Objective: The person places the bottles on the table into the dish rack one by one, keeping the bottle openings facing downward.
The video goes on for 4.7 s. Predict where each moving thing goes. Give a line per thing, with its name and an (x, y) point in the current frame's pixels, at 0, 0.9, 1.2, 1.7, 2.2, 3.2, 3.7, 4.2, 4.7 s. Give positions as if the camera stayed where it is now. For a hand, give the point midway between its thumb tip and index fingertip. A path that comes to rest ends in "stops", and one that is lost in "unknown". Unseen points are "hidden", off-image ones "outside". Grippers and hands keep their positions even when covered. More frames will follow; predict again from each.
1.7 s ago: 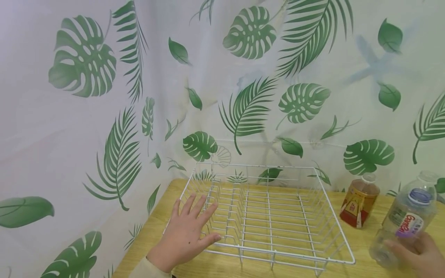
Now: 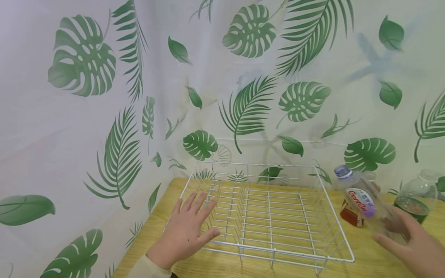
clear bottle with purple label: (369, 205) (295, 217) (285, 228) (283, 235) (284, 239) (282, 221) (303, 246) stops
left hand: (226, 207) (257, 214) (278, 223) (276, 227) (275, 231) (285, 227) (300, 250) (301, 252) (288, 237)
right hand: (373, 211) (312, 218) (298, 221) (289, 229) (289, 232) (328, 200) (308, 212) (301, 221) (299, 221)

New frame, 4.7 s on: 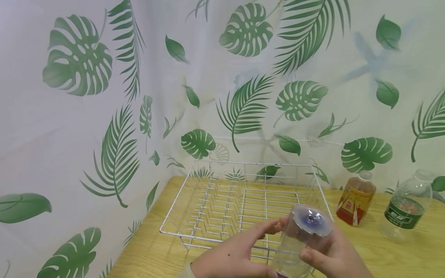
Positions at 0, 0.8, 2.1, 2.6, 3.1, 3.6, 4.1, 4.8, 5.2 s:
clear bottle with purple label: (298, 247) (301, 246) (308, 243) (310, 239) (312, 235) (304, 214) (288, 169) (265, 148) (262, 147)
left hand: (283, 235) (214, 192) (189, 193) stops
right hand: (294, 220) (297, 219) (307, 213) unknown

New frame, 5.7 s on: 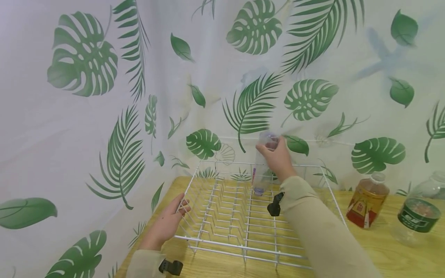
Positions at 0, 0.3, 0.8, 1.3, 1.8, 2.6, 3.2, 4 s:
right hand: (270, 140) (268, 145) (271, 146) (281, 141) (298, 136) (351, 150) (375, 175) (360, 192)

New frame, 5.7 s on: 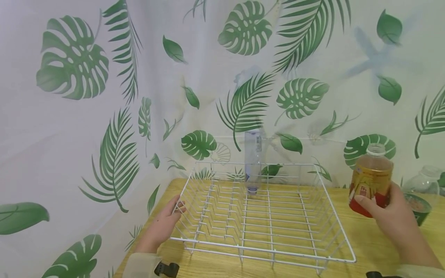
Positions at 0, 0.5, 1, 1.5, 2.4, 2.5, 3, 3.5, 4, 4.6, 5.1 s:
bottle with red and gold label: (371, 182) (352, 180) (301, 204) (278, 223) (281, 227) (281, 224) (287, 217) (295, 224) (301, 228) (312, 225) (315, 222)
left hand: (191, 196) (196, 188) (234, 197) (270, 218) (272, 217) (273, 216) (277, 218) (287, 222) (290, 227) (271, 210) (236, 188)
right hand: (363, 182) (344, 180) (309, 201) (288, 214) (282, 217) (289, 213) (313, 197) (306, 196) (298, 202) (306, 198) (311, 194)

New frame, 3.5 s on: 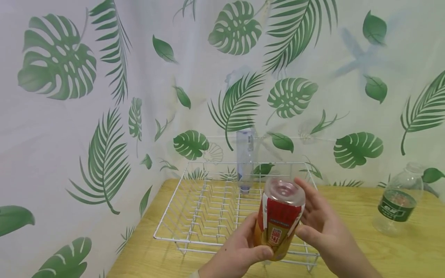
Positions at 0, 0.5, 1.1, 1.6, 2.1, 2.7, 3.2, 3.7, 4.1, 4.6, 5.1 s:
bottle with red and gold label: (279, 220) (284, 223) (293, 220) (296, 217) (298, 215) (304, 211) (303, 190) (294, 162) (283, 148) (276, 145) (268, 163)
left hand: (277, 220) (280, 224) (262, 208) (227, 187) (191, 185) (184, 190) stops
right hand: (295, 194) (287, 200) (296, 196) (300, 192) (302, 191) (308, 188) (305, 170) (295, 144) (285, 130) (278, 129) (272, 147)

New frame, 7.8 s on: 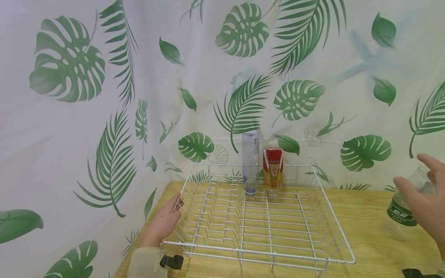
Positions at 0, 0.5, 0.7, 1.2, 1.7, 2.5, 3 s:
clear bottle with green label: (407, 204) (407, 204) (407, 204) (409, 203) (408, 202) (404, 195) (376, 183)

